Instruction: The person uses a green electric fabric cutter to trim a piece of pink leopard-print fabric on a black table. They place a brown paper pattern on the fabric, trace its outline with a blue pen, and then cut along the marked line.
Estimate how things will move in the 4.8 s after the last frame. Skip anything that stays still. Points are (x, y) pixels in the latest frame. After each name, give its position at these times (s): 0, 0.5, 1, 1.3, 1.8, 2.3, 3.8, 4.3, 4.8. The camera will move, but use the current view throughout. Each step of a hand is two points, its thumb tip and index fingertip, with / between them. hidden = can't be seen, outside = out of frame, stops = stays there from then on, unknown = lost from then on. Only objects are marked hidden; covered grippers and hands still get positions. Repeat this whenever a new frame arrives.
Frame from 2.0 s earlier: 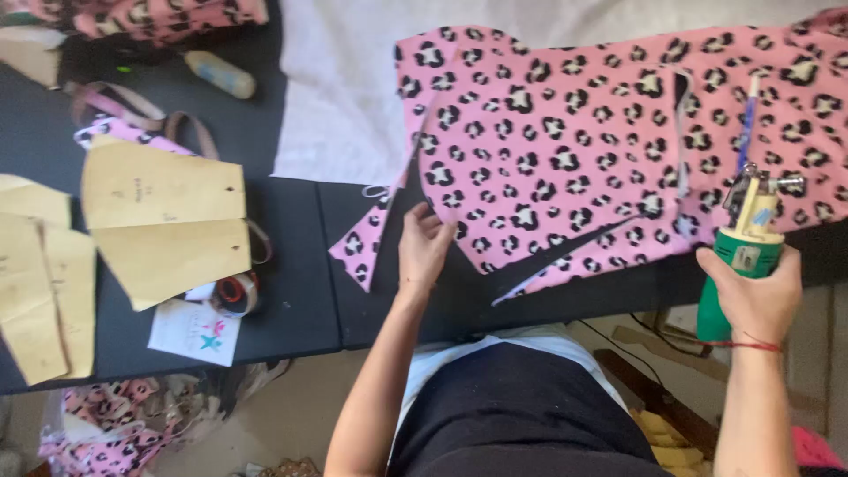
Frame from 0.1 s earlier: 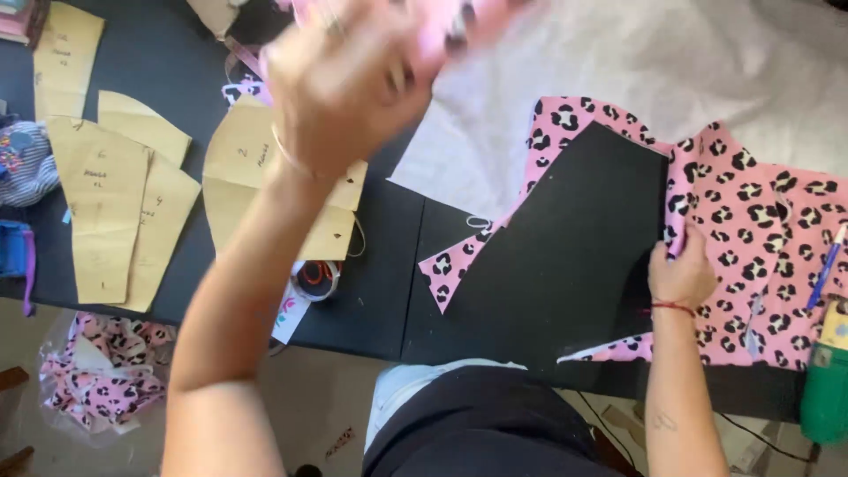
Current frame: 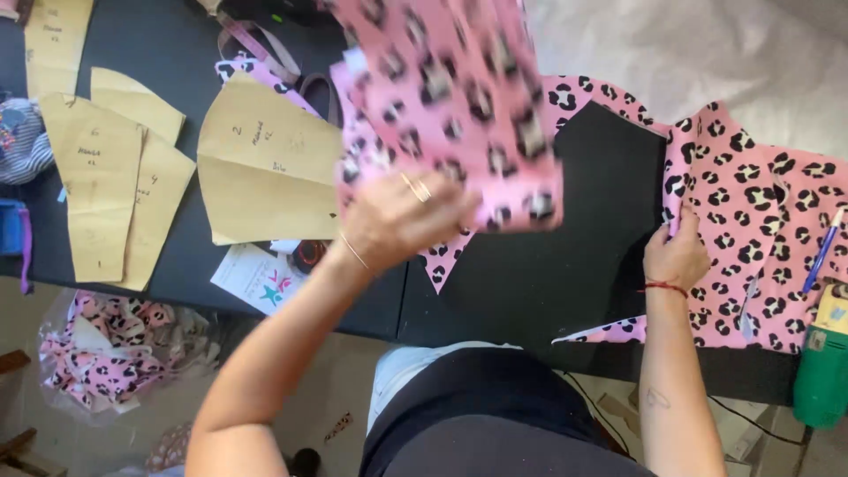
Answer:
cut pink leopard-print fabric panel: (448, 113) (458, 211) (401, 265) (406, 390) (432, 227) (478, 205) outside outside outside
cut pink leopard-print fabric panel: (718, 205) (723, 195) (680, 151) (449, 213) (452, 207) (485, 191) outside outside outside
left hand: (458, 208)/(466, 193) (528, 258)/(504, 234) (424, 356)/(411, 342) (452, 405)/(439, 399) (489, 275)/(465, 225) (441, 337)/(435, 293) outside outside outside
right hand: (670, 228)/(683, 207) (682, 225)/(684, 209) (681, 197)/(684, 175) (504, 243)/(484, 267) (511, 275)/(503, 265) (492, 282)/(496, 278) outside outside outside

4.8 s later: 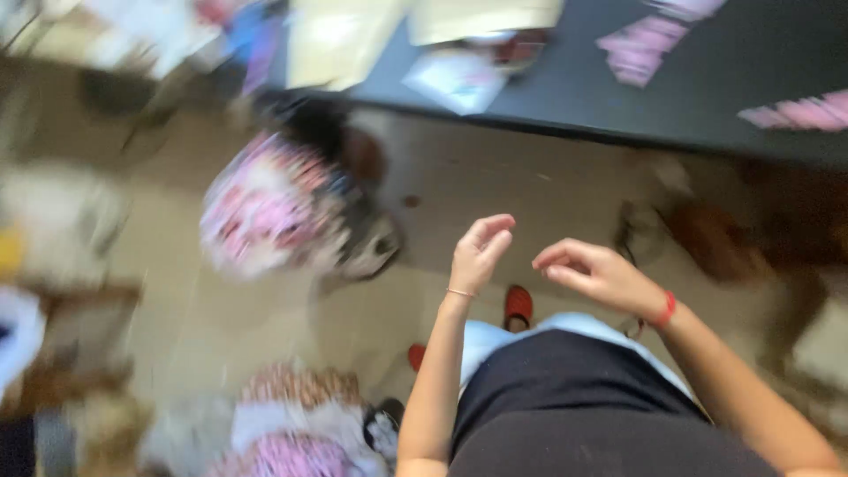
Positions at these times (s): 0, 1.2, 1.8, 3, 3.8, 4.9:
green electric fabric cutter: hidden outside outside outside (692, 12) (554, 56)
pink leopard-print fabric scraps: hidden outside (760, 24) (722, 52) (602, 127) hidden
left hand: (505, 241)/(506, 225) outside outside (726, 68)/(715, 64) (570, 147)/(570, 151) (367, 168)/(359, 159)
right hand: (543, 280)/(530, 266) outside outside outside (703, 26)/(691, 10) (560, 85)/(572, 45)

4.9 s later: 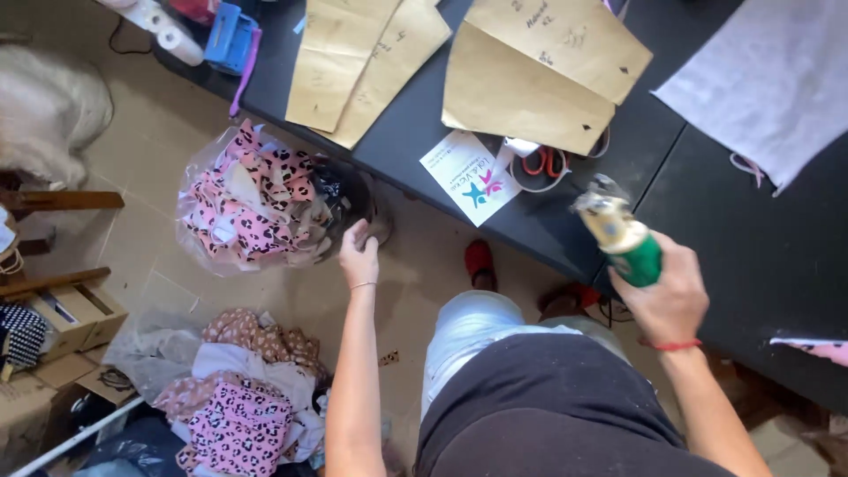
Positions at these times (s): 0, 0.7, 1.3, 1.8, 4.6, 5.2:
green electric fabric cutter: (623, 236) (491, 202) (489, 197) (490, 187) stops
large pink leopard-print fabric with white reverse: (775, 80) (775, 80) (775, 80) outside (843, 195) (846, 205)
left hand: (370, 237)/(363, 221) (365, 203)/(363, 187) (437, 152)/(446, 138) (674, 119)/(673, 93) (724, 173)/(704, 158) (689, 227)/(676, 220)
right hand: (616, 270)/(652, 235) (488, 231)/(492, 174) (548, 234)/(549, 197) outside outside outside

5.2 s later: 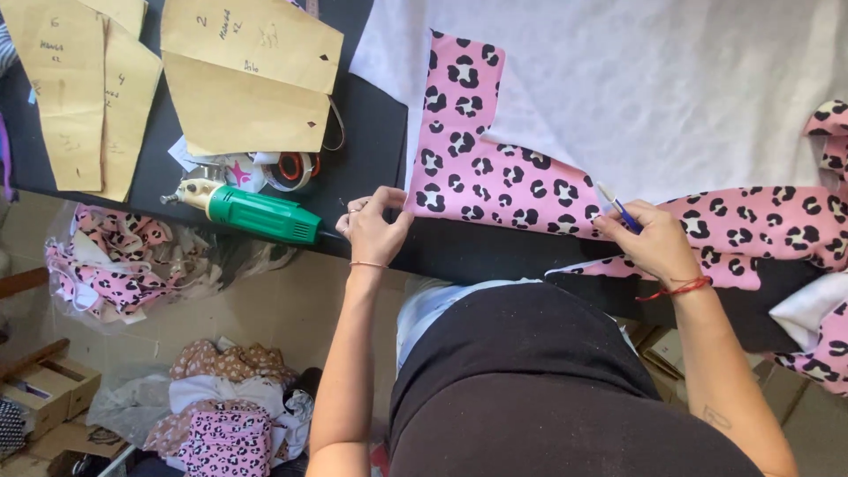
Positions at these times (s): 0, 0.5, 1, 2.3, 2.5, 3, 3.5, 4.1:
blue and white pen: (619, 209) (592, 220) (615, 104) (389, 181) (377, 173) (358, 165) (471, 224) (579, 211)
large pink leopard-print fabric with white reverse: (623, 119) (612, 138) (608, 135) (607, 119) stops
brown paper sleeve pattern marked 2XL: hidden hidden hidden outside outside outside (432, 174) (485, 146)
left hand: (412, 207)/(407, 201) (417, 214)/(403, 212) (440, 219)/(445, 209) outside outside outside (386, 210)/(376, 190) (476, 200)/(479, 202)
right hand: (597, 221)/(601, 225) (583, 230)/(594, 227) (615, 127)/(616, 92) (376, 162)/(395, 125) (360, 158)/(384, 124) (341, 145)/(348, 124) (422, 181)/(441, 162) (556, 194)/(573, 176)

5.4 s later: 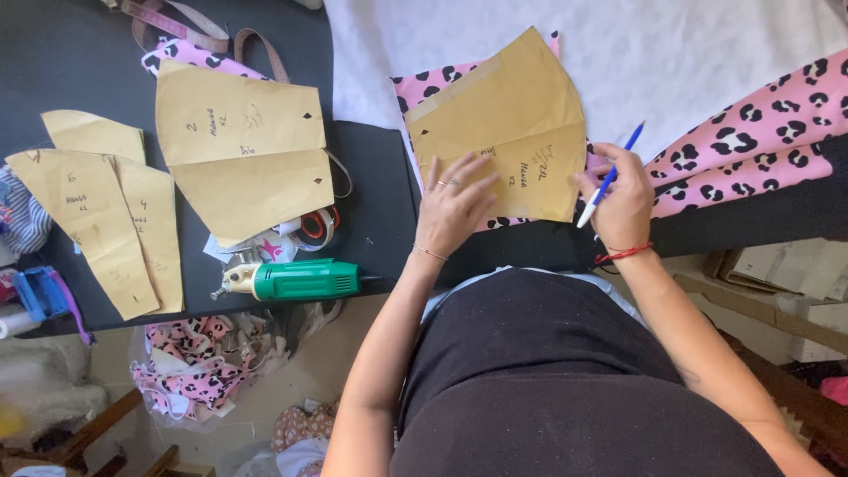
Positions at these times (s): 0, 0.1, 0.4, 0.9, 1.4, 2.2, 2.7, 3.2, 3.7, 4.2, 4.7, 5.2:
blue and white pen: (611, 175) (624, 166) (606, 68) (566, 35) (557, 8) (597, 120) (619, 118) (607, 45) (623, 70) (596, 135) stops
large pink leopard-print fabric with white reverse: (616, 86) (616, 86) (608, 88) (578, 56) (562, 47) (596, 62) stops
brown paper sleeve pattern marked 2XL: (501, 135) (504, 135) (498, 125) (498, 125) (498, 125) (490, 108) (512, 106) (616, 138) (487, 124) (484, 127) (492, 114) (490, 118)
left hand: (499, 195)/(500, 176) (467, 167)/(473, 157) (396, 104)/(401, 77) (405, 86)/(399, 87) (389, 55)/(376, 41) (420, 161)/(404, 140) (439, 171)/(425, 157) (424, 153)/(441, 154) (420, 165)/(411, 154) (428, 177)/(402, 146) (431, 169)/(398, 136) (434, 170)/(408, 138)
right hand: (581, 175)/(599, 148) (596, 160)/(609, 136) (584, 71)/(588, 50) (546, 39)/(557, 26) outside (567, 119)/(591, 112) (603, 118)/(611, 102) (567, 21)/(521, 56) (585, 77)/(607, 66) (570, 134)/(585, 126) stops

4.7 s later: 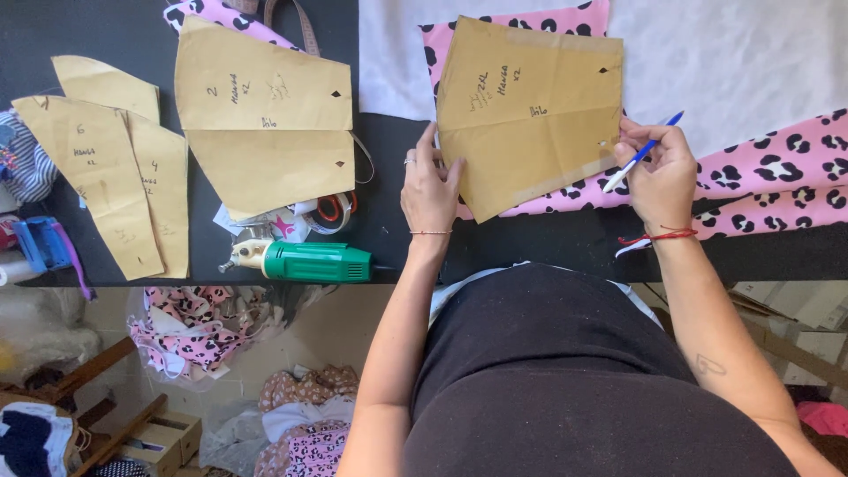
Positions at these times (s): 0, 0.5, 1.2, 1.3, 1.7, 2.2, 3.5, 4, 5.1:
blue and white pen: (643, 152) (641, 151) (637, 149) (638, 150) (638, 149) (639, 150) (639, 150) (640, 150) (784, 94)
brown paper sleeve pattern marked 2XL: (527, 113) (542, 109) (533, 109) (533, 111) (534, 111) (540, 112) (538, 111) (549, 107) (761, 73)
left hand: (458, 165)/(428, 126) (460, 165)/(438, 129) (459, 164)/(432, 130) (460, 163)/(433, 130) (459, 164)/(433, 130) (460, 164)/(434, 128) (460, 152)/(439, 158) (469, 146)/(450, 156) (578, 97)/(575, 92)
right hand: (615, 144)/(631, 133) (617, 145)/(630, 134) (613, 145)/(627, 134) (614, 146)/(626, 134) (614, 147)/(627, 135) (618, 147)/(626, 136) (629, 141)/(629, 134) (627, 143)/(632, 135) (714, 65)/(746, 77)

